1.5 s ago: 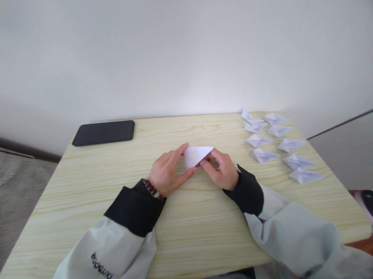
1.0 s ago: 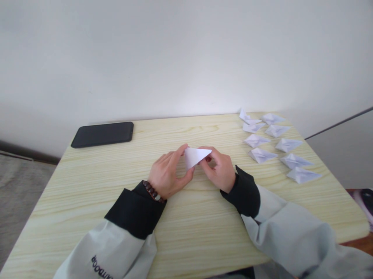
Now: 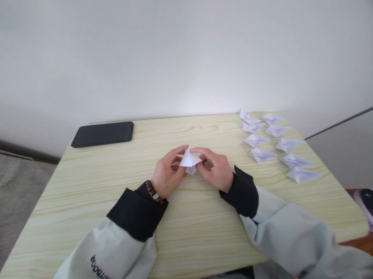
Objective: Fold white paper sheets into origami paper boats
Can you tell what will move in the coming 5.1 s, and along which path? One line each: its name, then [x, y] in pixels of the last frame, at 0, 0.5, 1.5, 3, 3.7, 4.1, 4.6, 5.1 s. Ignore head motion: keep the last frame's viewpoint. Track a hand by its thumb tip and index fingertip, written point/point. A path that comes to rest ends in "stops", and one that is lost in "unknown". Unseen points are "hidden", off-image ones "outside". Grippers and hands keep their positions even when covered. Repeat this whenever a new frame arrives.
white folded origami paper: [190, 161] [187, 162] [186, 167] [188, 171] [191, 167] [192, 162] [188, 159] [194, 169]
left hand: [190, 163]/[189, 147] [180, 158]/[185, 148] [185, 155]/[184, 156] [189, 162]/[188, 162] [190, 162]/[189, 156] [191, 165]/[191, 166] [195, 171]/[192, 171] [196, 171]/[195, 180]
right hand: [198, 161]/[191, 153] [200, 161]/[187, 158] [195, 164]/[198, 170] [194, 169]/[203, 176] [198, 163]/[208, 173] [200, 160]/[210, 171] [196, 162]/[204, 171] [199, 161]/[206, 171]

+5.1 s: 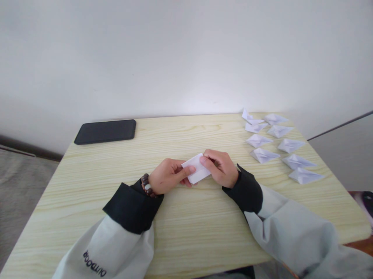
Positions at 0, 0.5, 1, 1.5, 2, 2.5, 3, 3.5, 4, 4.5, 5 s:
white folded origami paper: [196, 168] [197, 175] [197, 173] [195, 168] [190, 161] [190, 162] [191, 160] stops
left hand: [198, 170]/[197, 179] [195, 166]/[188, 184] [200, 180]/[199, 180] [198, 175]/[198, 177] [196, 167]/[194, 170] [192, 159]/[194, 172] [197, 173]/[194, 168] [196, 171]/[194, 163] [191, 171]/[192, 160] [190, 168]/[186, 156] [188, 167]/[187, 157]
right hand: [201, 160]/[208, 170] [200, 161]/[205, 169] [200, 159]/[204, 167] [199, 160]/[211, 170] [198, 165]/[210, 172] [199, 163]/[208, 172] [199, 162]/[210, 171] [201, 159]/[212, 168] [200, 160]/[208, 168] [205, 160]/[199, 151] [205, 160]/[198, 153]

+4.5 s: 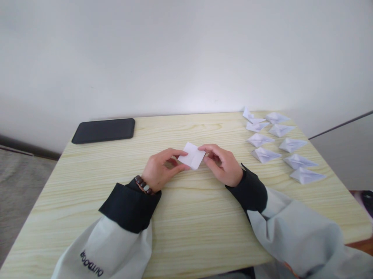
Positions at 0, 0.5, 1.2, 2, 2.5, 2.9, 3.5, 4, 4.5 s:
left hand: [190, 168]/[187, 156] [188, 167]/[187, 157] [187, 166]/[192, 157] [185, 160]/[188, 158] stops
right hand: [206, 159]/[199, 151] [206, 159]/[199, 153] [205, 158]/[199, 155] [200, 158]/[197, 159] [200, 155]/[199, 158] [199, 154]/[200, 157] [198, 154]/[200, 154] [195, 158]/[200, 155] [205, 158]/[200, 152]

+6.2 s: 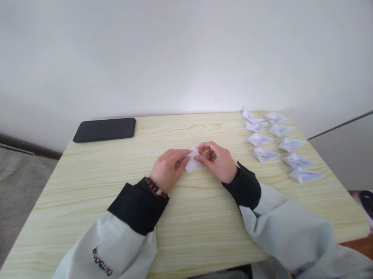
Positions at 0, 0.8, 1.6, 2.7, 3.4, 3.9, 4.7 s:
white folded origami paper: [193, 160] [193, 160] [191, 157] [189, 166] [188, 170] [190, 156] [190, 154]
left hand: [189, 159]/[192, 152] [192, 159]/[193, 157] [189, 157]/[189, 154] [189, 157]/[189, 159] [188, 158]/[190, 160] [192, 160]/[191, 152] [187, 154]/[189, 155]
right hand: [196, 157]/[197, 149] [196, 156]/[198, 159] [197, 156]/[195, 158] [196, 163]/[199, 171] [197, 165]/[202, 173] [201, 155]/[202, 162] [200, 153]/[199, 152]

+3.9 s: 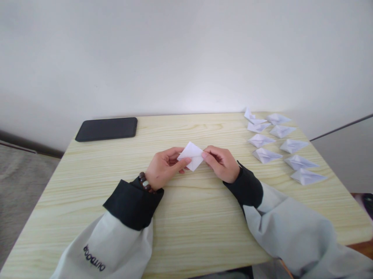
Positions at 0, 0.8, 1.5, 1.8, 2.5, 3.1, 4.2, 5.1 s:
white folded origami paper: [192, 156] [191, 154] [190, 154] [190, 156] [190, 161] [189, 166] [192, 165] [193, 164]
left hand: [194, 160]/[192, 152] [188, 154]/[190, 155] [186, 155]/[186, 148] [187, 156]/[185, 149] [186, 159]/[188, 153] [190, 162]/[188, 159] [187, 163]/[188, 159] [186, 162]/[188, 158]
right hand: [202, 155]/[203, 162] [202, 153]/[201, 152] [202, 155]/[199, 151] [199, 159]/[196, 150] [201, 161]/[198, 158] [196, 165]/[196, 164] [202, 163]/[195, 160] [205, 160]/[195, 159]

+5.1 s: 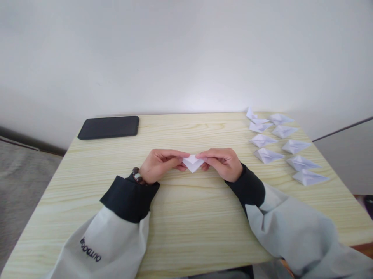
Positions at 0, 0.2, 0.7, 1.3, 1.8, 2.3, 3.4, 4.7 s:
white folded origami paper: [193, 163] [192, 164] [192, 160] [193, 161] [193, 161] [194, 160] [192, 159] [188, 153]
right hand: [205, 159]/[196, 158] [205, 160]/[193, 161] [204, 162]/[193, 156] [197, 159]/[194, 159] [196, 160]/[194, 160] [198, 158]/[195, 160] [199, 157]/[195, 158] [200, 151]/[196, 159]

